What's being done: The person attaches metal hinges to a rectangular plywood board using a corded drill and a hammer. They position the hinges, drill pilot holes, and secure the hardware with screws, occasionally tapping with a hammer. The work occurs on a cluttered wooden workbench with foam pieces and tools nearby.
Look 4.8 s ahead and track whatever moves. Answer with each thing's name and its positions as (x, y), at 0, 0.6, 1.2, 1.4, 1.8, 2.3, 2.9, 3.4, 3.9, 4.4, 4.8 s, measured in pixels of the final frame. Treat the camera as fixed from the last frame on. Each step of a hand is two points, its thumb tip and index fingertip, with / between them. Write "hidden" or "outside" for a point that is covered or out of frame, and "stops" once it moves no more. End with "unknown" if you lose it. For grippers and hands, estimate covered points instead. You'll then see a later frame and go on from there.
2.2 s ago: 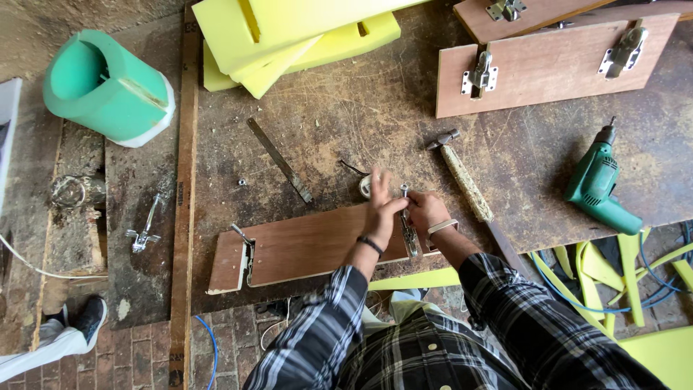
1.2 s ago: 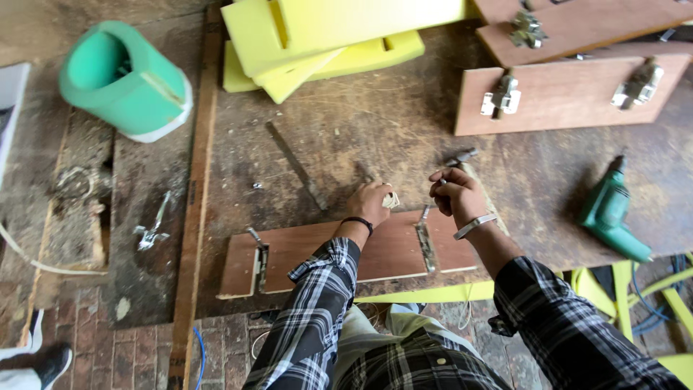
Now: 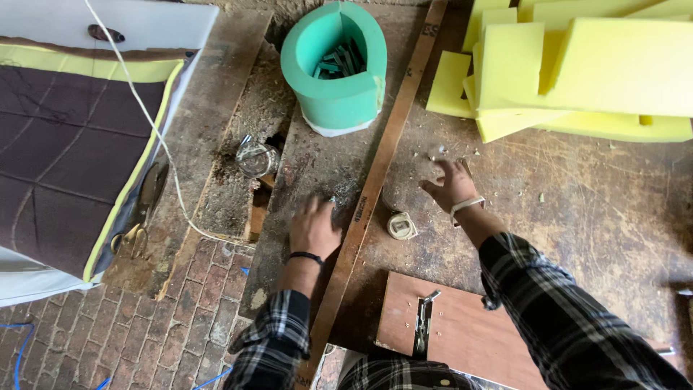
plain plywood board with two hinges: (504, 341) (504, 341) (502, 337) (530, 381) outside outside outside hidden hidden hidden hidden
metal hinge with rod: (330, 203) (299, 217) (294, 225) stops
small metal nut: (432, 158) (438, 144) stops
left hand: (337, 230)/(334, 202) (347, 227)/(335, 202) (368, 301)/(360, 274) (372, 312)/(371, 285) (495, 357)/(508, 337) outside outside outside outside outside outside
right hand: (422, 187)/(434, 168) (568, 308)/(571, 299) (651, 388)/(656, 377) outside outside outside outside outside outside outside outside

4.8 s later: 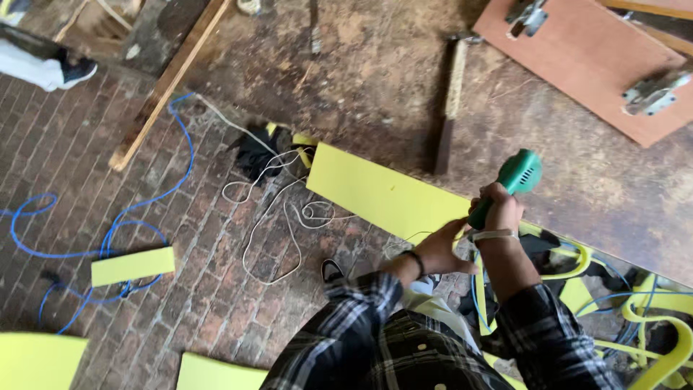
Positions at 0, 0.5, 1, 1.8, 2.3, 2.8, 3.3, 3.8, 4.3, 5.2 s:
hinged board printed PLYWOOD: (585, 60) (585, 60) (585, 60) (585, 60) (585, 60) (585, 60) (585, 60) (585, 60) (563, 152) (489, 167)
green corded drill: (513, 181) (386, 132) (241, 97) (215, 40) (207, 45) stops
hammer: (452, 100) (452, 100) (452, 100) (452, 100) (452, 100) (454, 123) (307, 65) (265, 44) (263, 54) (263, 54)
left hand: (469, 266)/(464, 224) (109, 311)/(97, 302) (7, 102)/outside (161, 59)/(134, 41) (268, 85)/(275, 82) (308, 119)/(316, 118) (329, 118)/(325, 94) (292, 100)/(289, 74) (424, 82)/(434, 64) (420, 118)/(429, 117)
right hand: (486, 187)/(490, 187) (393, 155)/(404, 138) (267, 140)/(285, 108) (247, 96)/(261, 68) (338, 159)/(347, 158) (433, 190)/(472, 196) (332, 146)/(339, 137) (536, 88)/(566, 85) (525, 135)/(526, 134) (426, 121)/(424, 121)

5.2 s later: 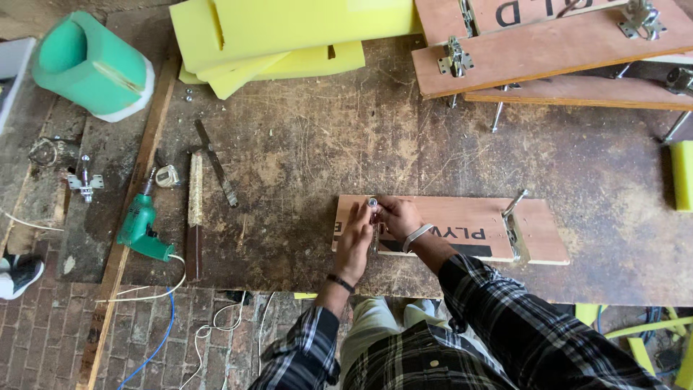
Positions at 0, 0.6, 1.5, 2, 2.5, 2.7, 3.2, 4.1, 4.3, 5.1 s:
hinged board printed PLYWOOD: (446, 227) (465, 218) (404, 229) (389, 222) (384, 216) (383, 217) (386, 215) (317, 207) (316, 207) (304, 204)
small metal nut: (371, 203) (372, 170) hidden hidden hidden hidden hidden hidden hidden hidden
small metal nut: (525, 192) (525, 192) (525, 192) (473, 183) (476, 176) (474, 176) (465, 151) (158, 162) (110, 164) hidden
left hand: (362, 222)/(371, 207) (360, 200)/(351, 175) (447, 192)/(454, 170) (446, 211)/(449, 181) (434, 198)/(443, 189) (437, 196)/(444, 183) (449, 159)/(440, 167) (178, 175)/(179, 172) (131, 170)/(136, 167) (219, 183)/(224, 179)
right hand: (372, 206)/(370, 205) (374, 184)/(372, 184) (448, 216)/(455, 214) (456, 199)/(453, 196) (447, 194)/(446, 190) (449, 195)/(447, 193) (450, 196)/(446, 192) (406, 186)/(405, 185) (412, 189)/(410, 187) (438, 195)/(460, 188)

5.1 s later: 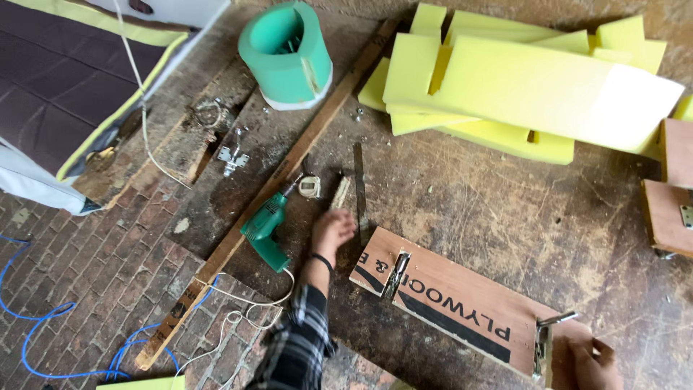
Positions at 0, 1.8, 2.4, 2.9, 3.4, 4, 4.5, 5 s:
hinged board printed PLYWOOD: (466, 303) (466, 303) (466, 303) (466, 303) outside outside outside outside
small metal nut: hidden hidden (297, 132) (360, 144) hidden hidden hidden hidden
left hand: (343, 215)/(346, 211) (299, 139)/(297, 135) (305, 136)/(300, 132) (367, 149)/(365, 139) (384, 316)/(391, 301) outside outside outside

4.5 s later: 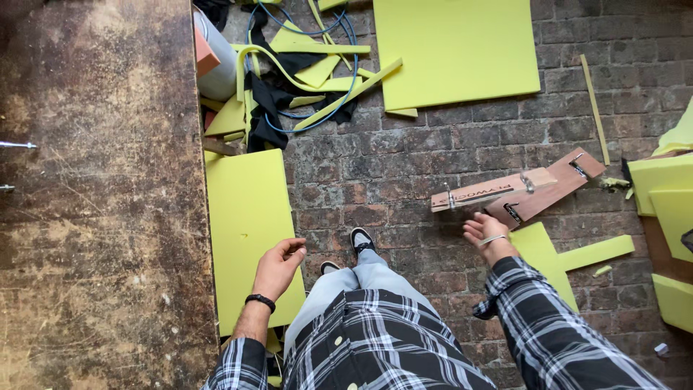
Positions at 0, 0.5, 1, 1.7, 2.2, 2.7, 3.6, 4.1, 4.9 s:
hinged board with large black lettering: outside outside outside outside outside (96, 211) (93, 226) (109, 225) (112, 226)
small metal nut: hidden hidden hidden hidden hidden (64, 108) (85, 131) (41, 140) (2, 134)
left hand: (304, 251)/(303, 242) (209, 198)/(210, 194) outside/(34, 186) outside outside (138, 266)/(125, 250) (153, 289)/(133, 267) (173, 284)/(146, 272) (27, 144)/(34, 151)
right hand: (476, 210)/(471, 212) (320, 154)/(319, 152) (187, 108)/(190, 111) outside outside (125, 200)/(141, 206) (88, 134)/(88, 138) (45, 141)/(76, 149) (81, 146)/(92, 150)

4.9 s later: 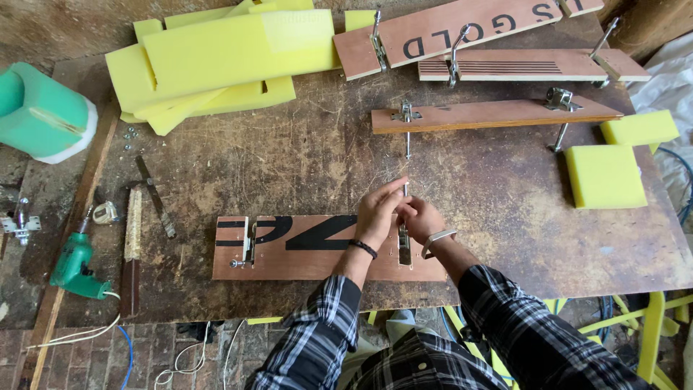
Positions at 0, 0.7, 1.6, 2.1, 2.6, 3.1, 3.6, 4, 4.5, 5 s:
hinged board with large black lettering: (327, 247) (326, 247) (299, 249) (299, 242) (318, 243) (314, 237) (301, 253) stops
small metal nut: (406, 182) (403, 178) (364, 172) (392, 173) (392, 173) (392, 173) (392, 173) (440, 174) (282, 150) (105, 123)
small metal nut: (234, 263) (234, 263) (234, 263) (234, 263) (234, 263) (234, 263) (234, 263) (234, 263) (328, 138) hidden
left hand: (400, 191)/(396, 177) (382, 175)/(380, 166) (347, 167)/(348, 164) (265, 217)/(258, 206) (205, 238)/(212, 224) (206, 218)/(211, 207) (247, 240)/(257, 232) (280, 234)/(278, 224) (301, 252)/(300, 246) (233, 251)/(228, 242)
right hand: (403, 208)/(401, 208) (397, 206)/(396, 206) (363, 200)/(365, 202) (348, 209)/(354, 190) (247, 261)/(242, 256) (246, 226)/(245, 224) (340, 233)/(341, 231) (445, 183)/(452, 173) (363, 174)/(361, 166) (376, 154)/(377, 152)

